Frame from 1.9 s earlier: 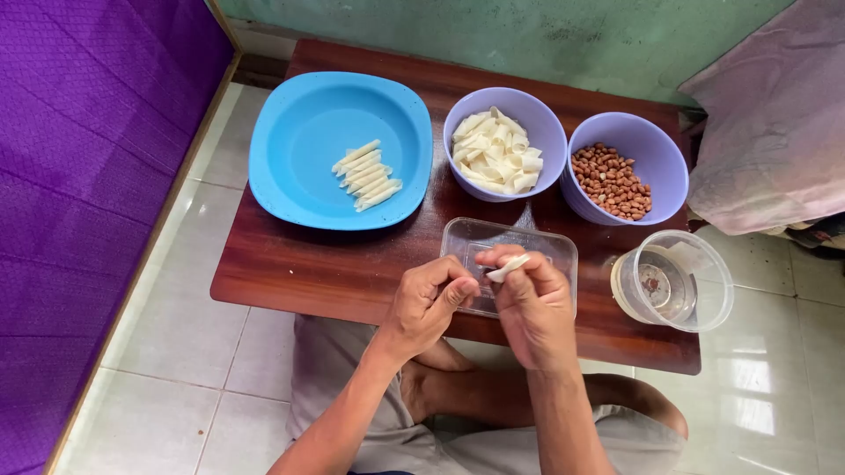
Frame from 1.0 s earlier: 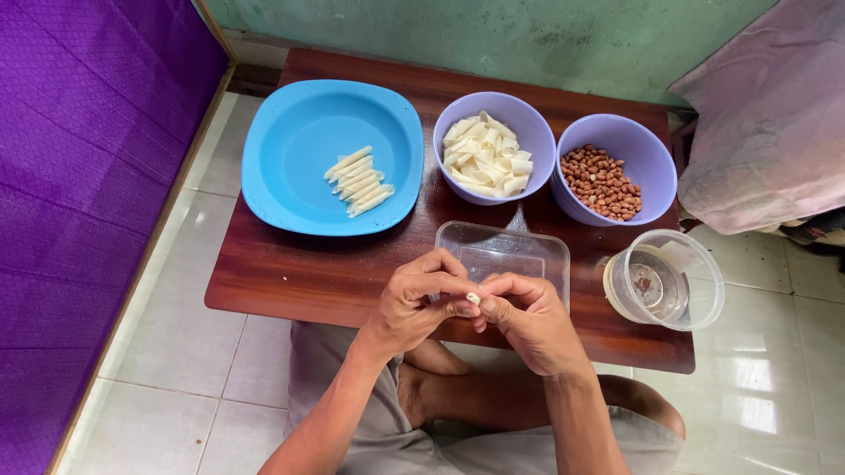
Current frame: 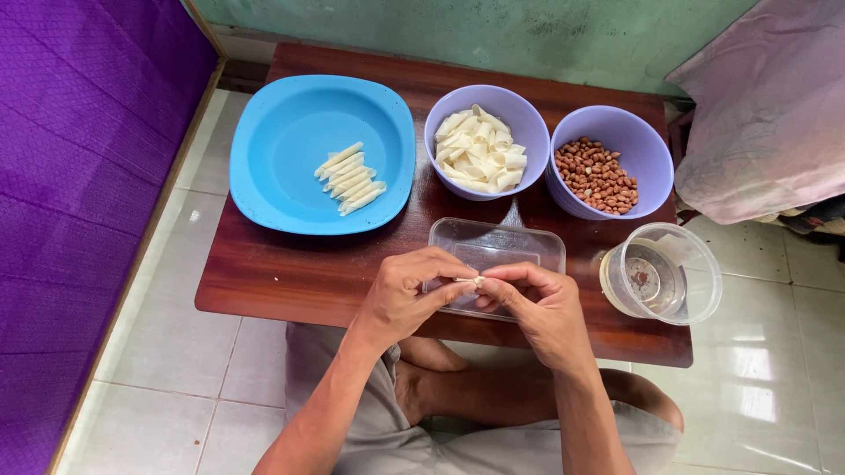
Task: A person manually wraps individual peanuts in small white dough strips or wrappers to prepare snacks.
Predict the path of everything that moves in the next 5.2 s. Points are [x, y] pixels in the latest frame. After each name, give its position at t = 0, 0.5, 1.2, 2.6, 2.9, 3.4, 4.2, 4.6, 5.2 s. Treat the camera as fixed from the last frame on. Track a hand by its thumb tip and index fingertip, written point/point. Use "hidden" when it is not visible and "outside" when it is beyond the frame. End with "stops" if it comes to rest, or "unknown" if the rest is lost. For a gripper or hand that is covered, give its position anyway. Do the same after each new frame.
rolled white dough wrapper: [471, 281] [482, 281] [476, 281] hidden hidden hidden [338, 162] stops
left hand: [470, 288]/[477, 279] [471, 288]/[474, 277] [479, 290]/[481, 279] [416, 261]/[420, 245] [328, 173]/[330, 165] [317, 161]/[321, 158] [318, 161]/[320, 158] [451, 122]/[455, 116] [504, 131]/[510, 124]
right hand: [485, 283]/[481, 275] [513, 273]/[515, 264] [487, 299]/[481, 281] [425, 253]/[418, 250] [348, 162]/[364, 173] [343, 147]/[349, 155] [370, 139]/[350, 142] [495, 163]/[487, 148] [525, 138]/[518, 134]

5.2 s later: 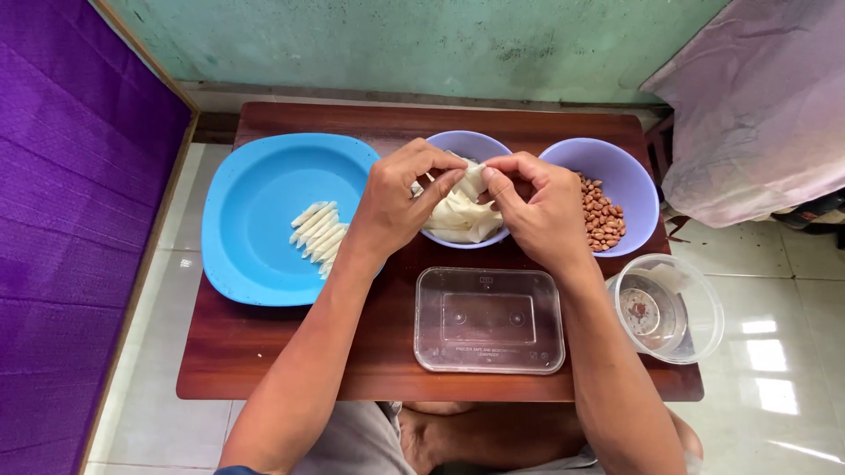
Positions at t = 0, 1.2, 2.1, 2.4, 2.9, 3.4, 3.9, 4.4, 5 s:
thin white dough wrapper: [473, 179] [471, 188] [481, 186] [478, 186] [478, 199] [479, 196] [493, 196] [481, 196] [471, 190]
left hand: [462, 171]/[468, 163] [466, 179]/[469, 185] [465, 179]/[473, 177] [463, 175]/[472, 166] [473, 195]/[474, 162] [470, 195]/[469, 174] [481, 207]/[477, 213] [480, 204]/[480, 189] [472, 194]/[473, 183]
right hand: [487, 173]/[480, 170] [466, 202]/[483, 141] [501, 170]/[494, 139] [464, 203]/[483, 147] [489, 178]/[496, 144] [495, 174]/[500, 148] [510, 167]/[508, 142] [483, 183]/[494, 148] [484, 185]/[500, 148]

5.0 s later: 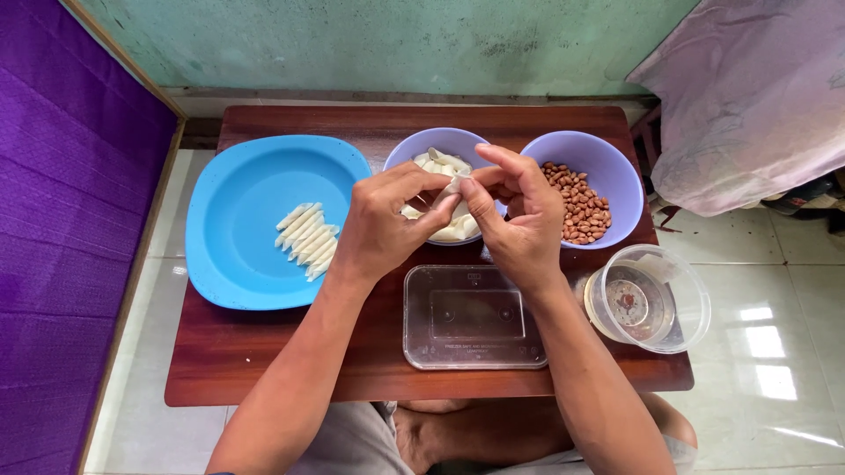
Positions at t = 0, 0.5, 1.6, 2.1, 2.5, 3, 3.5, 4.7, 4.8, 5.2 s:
thin white dough wrapper: [454, 190] [457, 193] [462, 195] [461, 197] [461, 199] [460, 196] [490, 234] [472, 301] stops
left hand: [455, 195]/[455, 184] [447, 188]/[454, 173] [452, 189]/[452, 187] [450, 192]/[452, 191] [454, 191]/[453, 197] [453, 194]/[430, 230] [420, 185]/[406, 235] [465, 306]/[456, 298] [462, 304]/[459, 292] [460, 313]/[455, 307]
right hand: [467, 184]/[481, 146] [456, 189]/[480, 143] [470, 181]/[489, 139] [467, 182]/[483, 143] [466, 185]/[480, 146] [475, 168]/[479, 137] [493, 196]/[501, 159] [479, 308]/[475, 305] stops

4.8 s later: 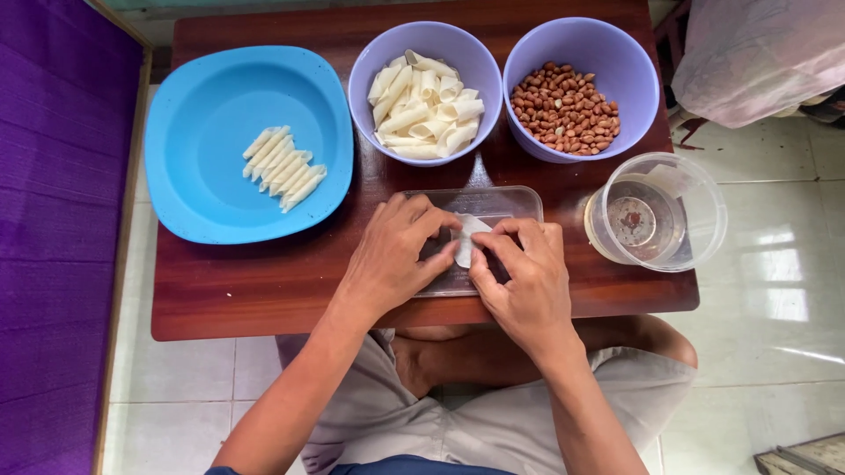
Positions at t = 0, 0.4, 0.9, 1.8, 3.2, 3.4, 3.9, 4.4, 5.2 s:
thin white dough wrapper: [470, 239] [470, 238] [476, 241] [493, 247] [471, 268] [476, 267] [481, 261] [482, 272] [484, 262]
left hand: [459, 244]/[456, 231] [457, 254]/[451, 247] [459, 247]/[459, 237] [484, 270]/[486, 269] [461, 258]/[473, 248] [460, 255]/[472, 228] [472, 264]/[473, 253] [468, 259]/[473, 257] [471, 266]/[476, 256]
right hand: [475, 250]/[474, 242] [477, 252]/[476, 242] [472, 276]/[468, 261] [508, 250]/[498, 233] [481, 264]/[483, 238] [485, 260]/[481, 267] [487, 261]/[487, 247] [487, 262]/[478, 260] [474, 266]/[476, 260]

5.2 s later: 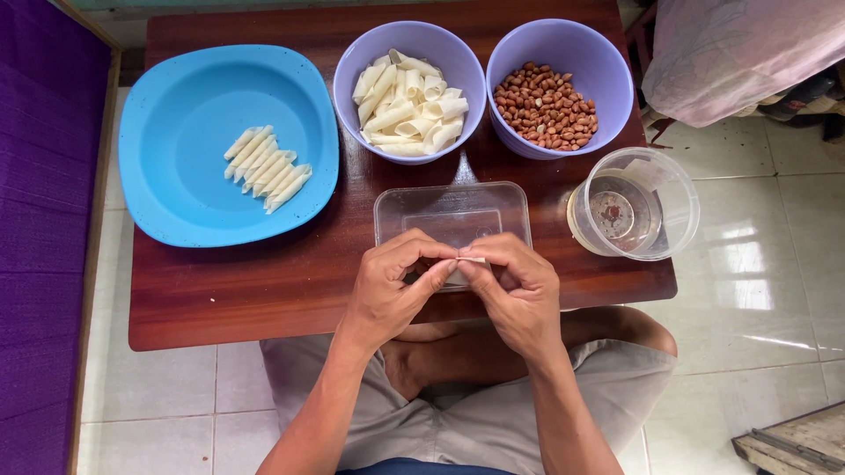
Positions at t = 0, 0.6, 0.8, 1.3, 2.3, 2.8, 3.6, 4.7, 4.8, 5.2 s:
thin white dough wrapper: [469, 260] [481, 254] [499, 206] [450, 240] [465, 247] stops
left hand: [455, 263]/[461, 254] [451, 263]/[462, 256] [437, 251]/[445, 243] [437, 240]/[439, 226] [481, 196]/[486, 179] [505, 143]/[510, 137] stops
right hand: [459, 264]/[461, 258] [502, 234]/[500, 232] [517, 225]/[519, 221] [449, 254]/[459, 239] [510, 241]/[504, 226] [523, 144]/[510, 113] [554, 140]/[550, 110] [523, 157]/[521, 104] [520, 151]/[514, 114] [564, 113]/[544, 98]

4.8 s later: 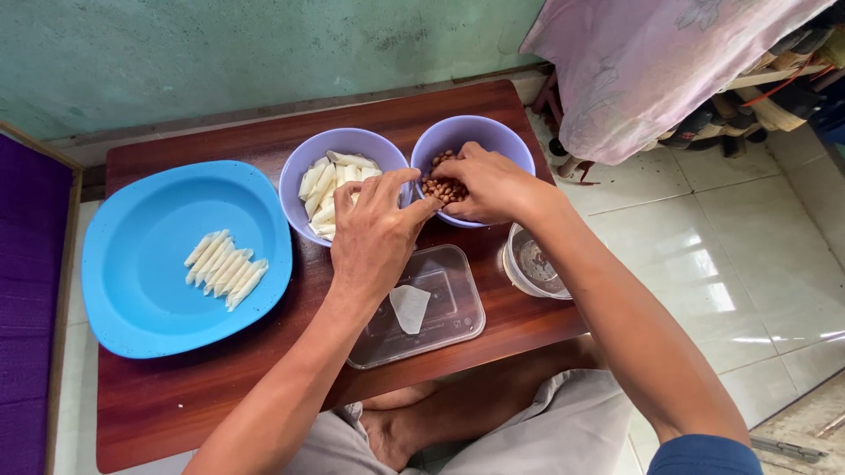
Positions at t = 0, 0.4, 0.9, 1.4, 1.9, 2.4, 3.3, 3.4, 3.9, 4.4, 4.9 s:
left hand: [429, 207]/[435, 205] [427, 206]/[433, 205] [428, 206]/[434, 206] [430, 206]/[434, 207] [434, 208]/[436, 207] [404, 282]/[412, 278] [396, 328]/[396, 323] stops
right hand: [450, 210]/[439, 179] [475, 177]/[457, 166] [485, 174]/[479, 176] [482, 178]/[474, 179] [479, 175]/[481, 182] [433, 298]/[425, 299] [407, 318]/[400, 316] [405, 317]/[398, 317] [414, 317]/[407, 312] [409, 322]/[403, 316] [412, 329]/[405, 325]

